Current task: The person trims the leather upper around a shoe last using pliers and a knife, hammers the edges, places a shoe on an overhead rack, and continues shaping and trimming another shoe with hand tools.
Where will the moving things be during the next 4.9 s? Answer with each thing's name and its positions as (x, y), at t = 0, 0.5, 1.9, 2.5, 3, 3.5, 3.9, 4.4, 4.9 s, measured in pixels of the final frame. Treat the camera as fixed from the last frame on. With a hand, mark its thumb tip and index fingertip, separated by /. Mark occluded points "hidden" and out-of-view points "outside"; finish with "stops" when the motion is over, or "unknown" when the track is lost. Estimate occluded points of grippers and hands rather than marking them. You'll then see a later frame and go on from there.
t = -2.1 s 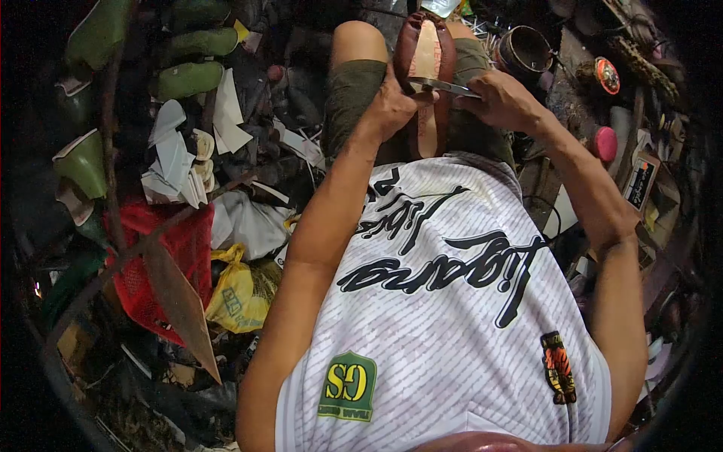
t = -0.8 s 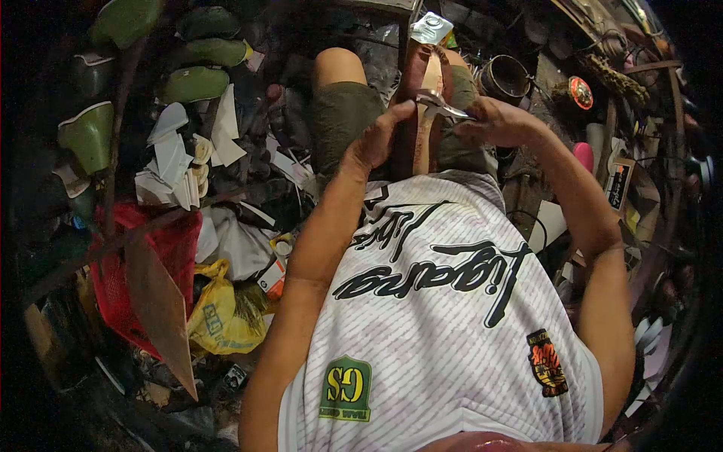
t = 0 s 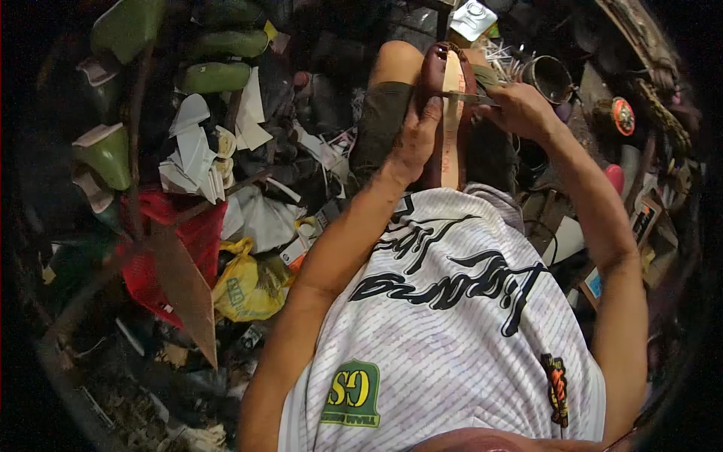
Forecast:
brown leather shoe on dark green last: (447, 113) (445, 102) (446, 101) (445, 103) (442, 100) (442, 102) (442, 102) (452, 92) (444, 120)
metal lasting pliers: (474, 99) (482, 94) (466, 31) (458, 38) (455, 57) (479, 50) (503, 125) (534, 106) (523, 106)
left hand: (433, 96)/(431, 83) (435, 92)/(428, 80) (445, 78)/(429, 67) (447, 81)/(432, 69) (426, 75)/(431, 69) (393, 69)/(440, 75) (398, 69)/(443, 76) (398, 48)/(449, 48) (409, 81)/(466, 107)
right hand: (482, 111)/(496, 103) (494, 111)/(513, 118) (475, 50)/(478, 59) (472, 48)/(475, 63) (470, 64)/(473, 66) (476, 91)/(479, 93) (464, 119)/(476, 123) (492, 125)/(495, 110) (514, 124)/(514, 111)

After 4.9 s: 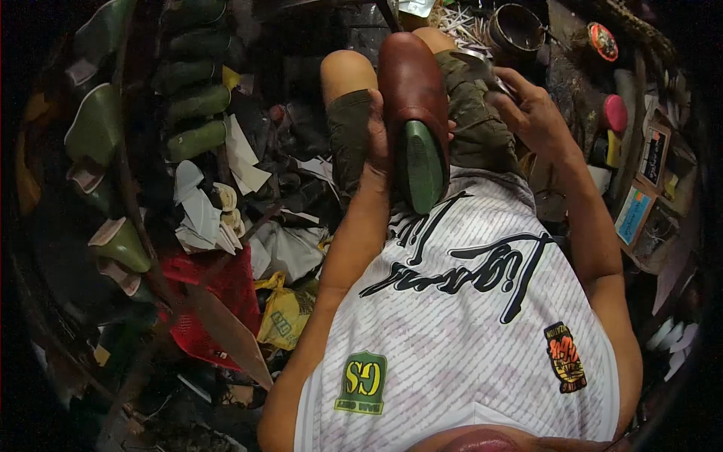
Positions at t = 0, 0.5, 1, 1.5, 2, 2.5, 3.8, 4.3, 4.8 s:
brown leather shoe on dark green last: (416, 115) (420, 120) (422, 121) (427, 122) (417, 107) (419, 105) (415, 99) (416, 97) (407, 85)
metal lasting pliers: (490, 72) (387, 40) (383, 70) (376, 18) (460, 39) (431, 42) (565, 117) stops
left hand: (366, 90)/(435, 93) (372, 84)/(434, 91) (375, 88)/(436, 89) (377, 84)/(440, 88) (400, 88)/(407, 84) (433, 116)/(394, 77) (374, 80)/(401, 72) (378, 74)/(407, 65) (392, 80)/(412, 79)
right hand: (487, 96)/(484, 81) (428, 55)/(411, 44) (430, 78)/(409, 64) (429, 42)/(406, 20) (483, 62)/(475, 42) (465, 71)/(448, 48) (557, 119)/(568, 105) (465, 129)/(477, 87) (414, 153)/(419, 95)

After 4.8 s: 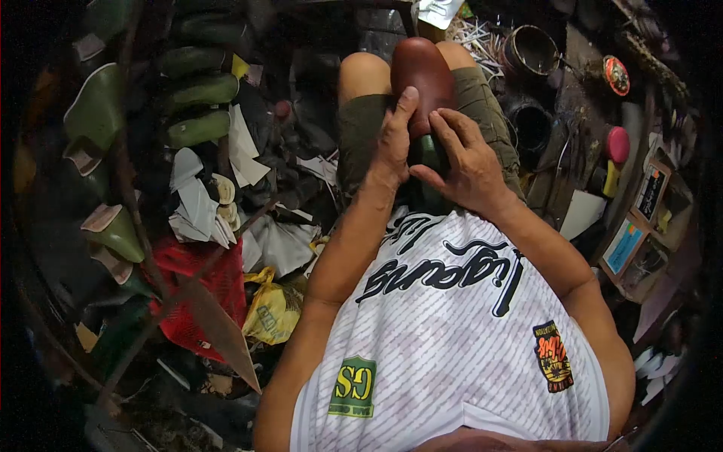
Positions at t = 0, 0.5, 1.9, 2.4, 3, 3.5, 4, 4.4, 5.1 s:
brown leather shoe on dark green last: (424, 99) (364, 43) hidden hidden hidden hidden hidden hidden hidden
brown leather shoe on light green last: hidden (55, 357) (55, 357) (55, 357) (55, 357) (50, 330) hidden (239, 52) (422, 101)
metal lasting pliers: (568, 153) hidden hidden hidden hidden hidden hidden hidden (564, 136)
left hand: (410, 93)/(428, 93) (272, 91)/(311, 57) (311, 119)/(313, 113) (310, 121)/(311, 115) (306, 121)/(307, 118) (305, 122)/(304, 118) (304, 132)/(308, 123) (210, 190)/(239, 137) (400, 81)/(437, 82)
right hand: (423, 168)/(436, 112) (423, 144)/(427, 63) (39, 207)/(34, 214) unknown

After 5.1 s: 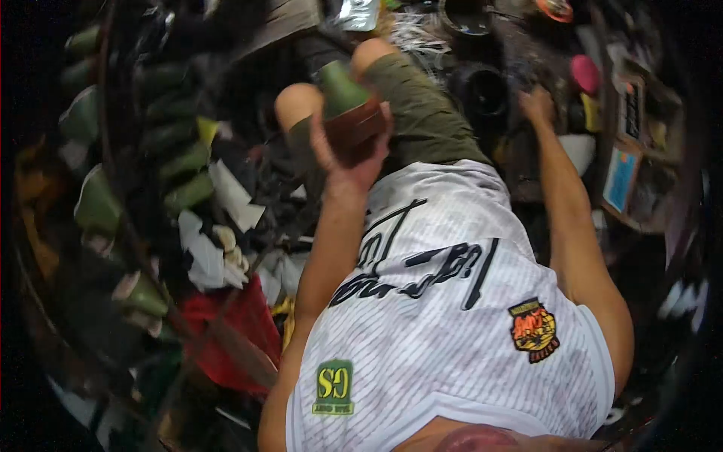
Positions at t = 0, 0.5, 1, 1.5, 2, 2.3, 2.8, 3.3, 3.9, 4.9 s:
brown leather shoe on light green last: (350, 113) (358, 109) (345, 108) (347, 99) (357, 84) (343, 87) (355, 115) stops
metal lasting pliers: (531, 86) (535, 71) (513, 71) (533, 99) (505, 97) (478, 97) (388, 103) (357, 79) (346, 69) (349, 73)
left hand: (314, 107)/(353, 92) (314, 114)/(348, 100) (343, 132)/(307, 80) (372, 133)/(308, 83) (355, 56)/(360, 65) (297, 35)/(300, 40) (322, 65)/(306, 50) (313, 67)/(308, 51) (305, 65)/(306, 49) (311, 64)/(309, 50)
right hand: (518, 92)/(531, 91) (526, 77)/(534, 77) (504, 78)/(514, 72) (524, 106)/(536, 101) (505, 66)/(506, 65) (497, 43)/(498, 43) (377, 101)/(378, 110) (356, 98)/(362, 117) (359, 60)/(356, 83) (353, 95)/(368, 109)

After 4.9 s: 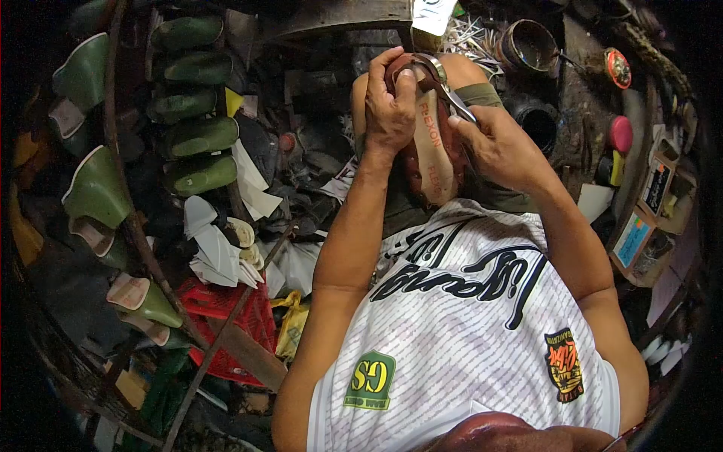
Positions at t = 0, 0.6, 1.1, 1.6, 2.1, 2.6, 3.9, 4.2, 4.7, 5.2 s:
brown leather shoe on light green last: (427, 133) (430, 133) (429, 136) (430, 136) (429, 134) (433, 130) (437, 138) (500, 141) (476, 163) (416, 121)
metal lasting pliers: (450, 96) (447, 97) (484, 90) (466, 54) (435, 73) (483, 30) (495, 65) (527, 76) (551, 121) (490, 113)
left hand: (408, 71)/(403, 51) (409, 69)/(404, 53) (410, 68)/(405, 58) (417, 71)/(407, 59) (422, 85)/(402, 57) (443, 124)/(413, 63) (448, 119)/(418, 68) (509, 180)/(509, 130) (405, 136)/(452, 109) (365, 101)/(412, 82)
right hand: (454, 124)/(457, 138) (453, 127)/(468, 138) (492, 119)/(508, 130) (474, 96)/(465, 79) (460, 99)/(457, 87) (473, 61)/(476, 66) (493, 75)/(484, 97) (521, 95)/(508, 98) (510, 175)/(513, 148) (483, 121)/(480, 130)

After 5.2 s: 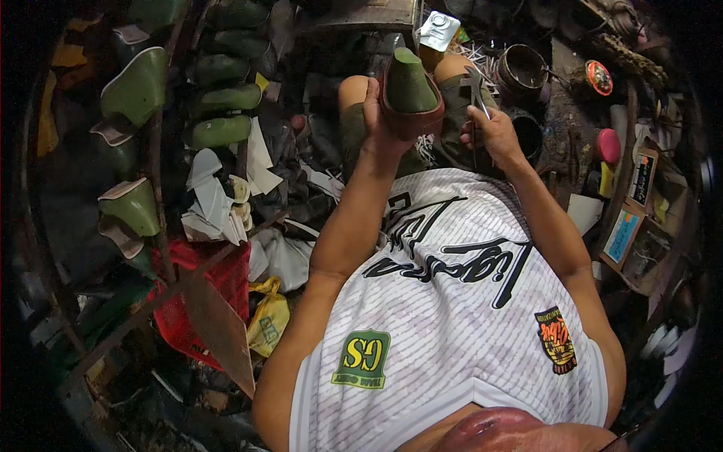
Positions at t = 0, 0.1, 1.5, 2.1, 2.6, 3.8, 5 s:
brown leather shoe on light green last: (411, 99) (410, 101) (423, 102) (424, 109) (425, 105) (422, 93) (416, 93)
metal lasting pliers: (477, 102) (481, 98) (444, 121) (450, 139) (448, 136) (445, 93) (436, 80)
left hand: (371, 78)/(410, 66) (373, 81)/(411, 70) (441, 154)/(439, 133) (441, 146)/(408, 125) (438, 146)/(414, 125) (417, 105)/(408, 106) (421, 103)/(405, 107)
right hand: (470, 107)/(468, 118) (473, 102)/(470, 114) (460, 128)/(471, 117) (478, 142)/(484, 137) (472, 142)/(484, 139) (458, 111)/(478, 105) (443, 95)/(433, 92)

